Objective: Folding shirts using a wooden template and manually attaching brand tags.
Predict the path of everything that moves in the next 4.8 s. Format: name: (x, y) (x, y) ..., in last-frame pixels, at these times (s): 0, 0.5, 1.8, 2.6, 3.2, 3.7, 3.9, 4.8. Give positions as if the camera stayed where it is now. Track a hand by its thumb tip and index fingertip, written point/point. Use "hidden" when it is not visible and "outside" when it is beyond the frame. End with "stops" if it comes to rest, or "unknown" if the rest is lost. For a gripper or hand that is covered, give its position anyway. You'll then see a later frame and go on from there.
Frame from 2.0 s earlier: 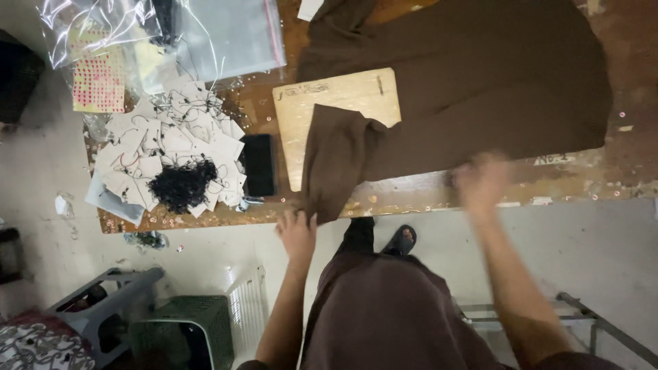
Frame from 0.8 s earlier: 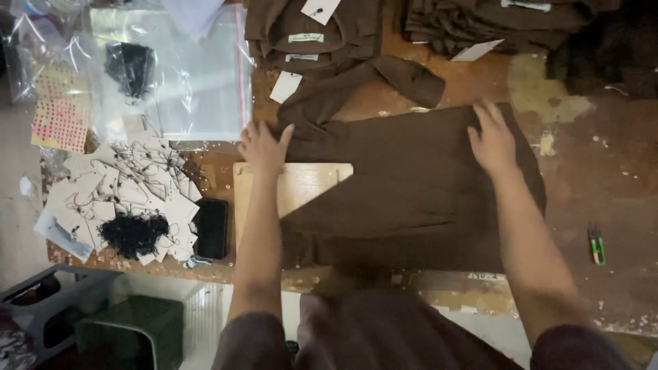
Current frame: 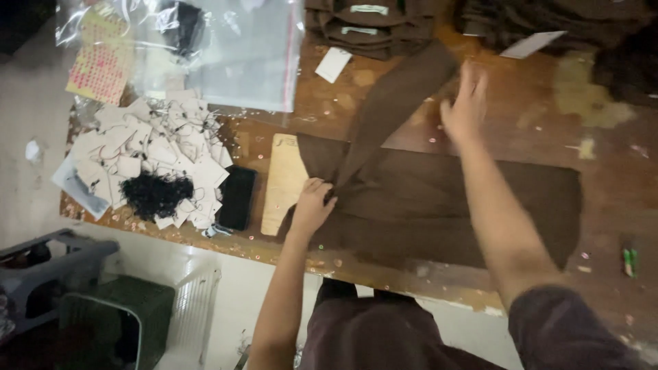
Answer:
brown long-sleeved shirt: (427, 206) (423, 211) (438, 213) (400, 213) (319, 207) (294, 210) (334, 234) (353, 221)
wooden folding board: (285, 185) (285, 185) (285, 185) (285, 185) (285, 185) (309, 190) (412, 258) (485, 227)
left hand: (333, 198)/(330, 187) (327, 205)/(327, 206) (509, 264)/(508, 234) (495, 278)/(466, 255) (292, 238)/(296, 240) (286, 262)/(281, 267) (340, 289)/(342, 286) (355, 267)/(342, 264)
right hand: (451, 102)/(468, 66) (484, 292)/(515, 253) (587, 200)/(610, 179) (514, 236)/(493, 225) (291, 188)/(276, 181) (328, 167)/(329, 142) (383, 178)/(370, 165) (544, 260)/(545, 259)

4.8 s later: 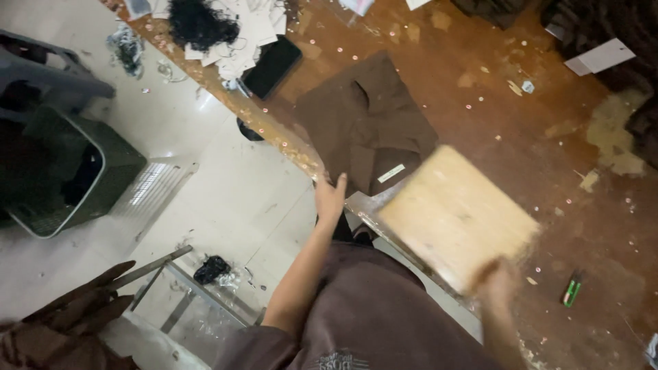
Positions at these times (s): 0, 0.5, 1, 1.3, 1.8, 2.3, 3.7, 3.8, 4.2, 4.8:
brown long-sleeved shirt: (365, 123) (355, 73) (344, 53) (348, 50) (352, 63) (348, 64) (345, 67) (345, 67) (359, 83) (356, 78)
wooden folding board: (460, 218) (496, 191) stops
white brand tag with string: hidden hidden hidden hidden hidden outside (343, 112) (346, 118) (434, 152) (379, 170)
left hand: (341, 172)/(329, 170) (309, 104)/(302, 100) (260, 3)/outside outside (261, 1)/outside outside (345, 93)/(353, 86) (349, 99)/(357, 93) (353, 140)/(357, 130) (350, 131)/(359, 131)
right hand: (498, 257)/(498, 258) (348, 95)/(371, 73) (330, 73)/(354, 56) (332, 75)/(356, 57) (338, 82)/(361, 65) (334, 80)/(358, 64) (402, 131)/(397, 136) (413, 129)/(408, 133) (396, 134)/(399, 131) (358, 143)/(358, 140)

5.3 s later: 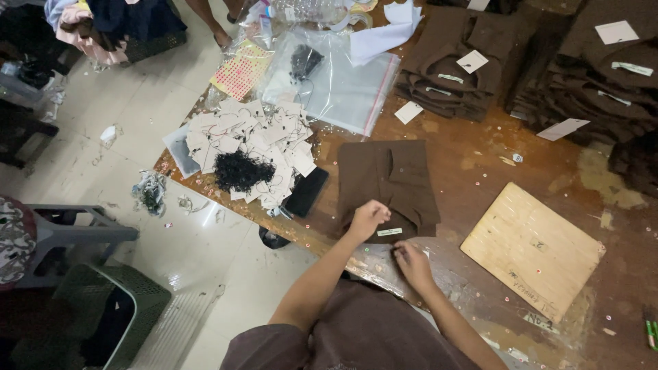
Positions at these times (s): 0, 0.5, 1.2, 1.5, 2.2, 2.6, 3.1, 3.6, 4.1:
brown long-sleeved shirt: (387, 188) (387, 188) (385, 187) (386, 187) (385, 181) (385, 185) (387, 187) (400, 165) (401, 205)
white brand tag with string: (418, 258) (409, 257) (391, 252) (394, 251) (391, 234) (390, 241) (395, 238) (411, 190) (411, 190)
left hand: (385, 210)/(387, 211) (388, 214)/(390, 202) (391, 228)/(399, 212) (393, 228)/(401, 213) (390, 227)/(397, 212) (390, 227)/(398, 213) (378, 231)/(380, 217) (374, 204)/(376, 189) (372, 220)/(350, 211)
right hand: (396, 252)/(394, 244) (407, 248)/(406, 245) (397, 230)/(397, 228) (398, 229)/(397, 226) (396, 229)/(396, 227) (395, 230)/(394, 228) (390, 256)/(406, 248) (413, 188)/(420, 172) (425, 228)/(445, 224)

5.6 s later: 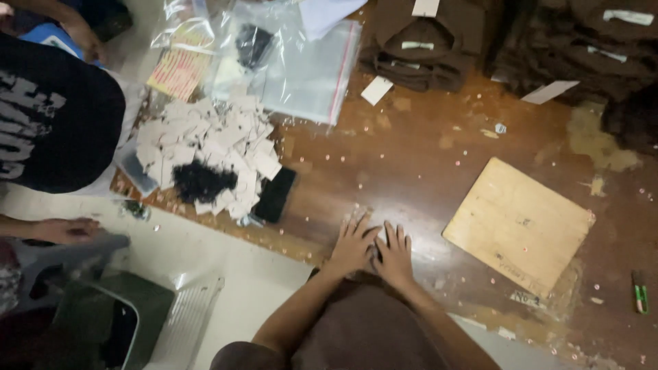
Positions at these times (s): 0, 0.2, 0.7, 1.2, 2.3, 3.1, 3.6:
left hand: (373, 246)/(379, 226) (374, 249)/(377, 230) (360, 247)/(367, 232) (364, 232)/(366, 224) (363, 221)/(367, 208) stops
right hand: (373, 256)/(374, 236) (375, 257)/(377, 237) (363, 253)/(368, 235) (368, 235)/(373, 224) unknown

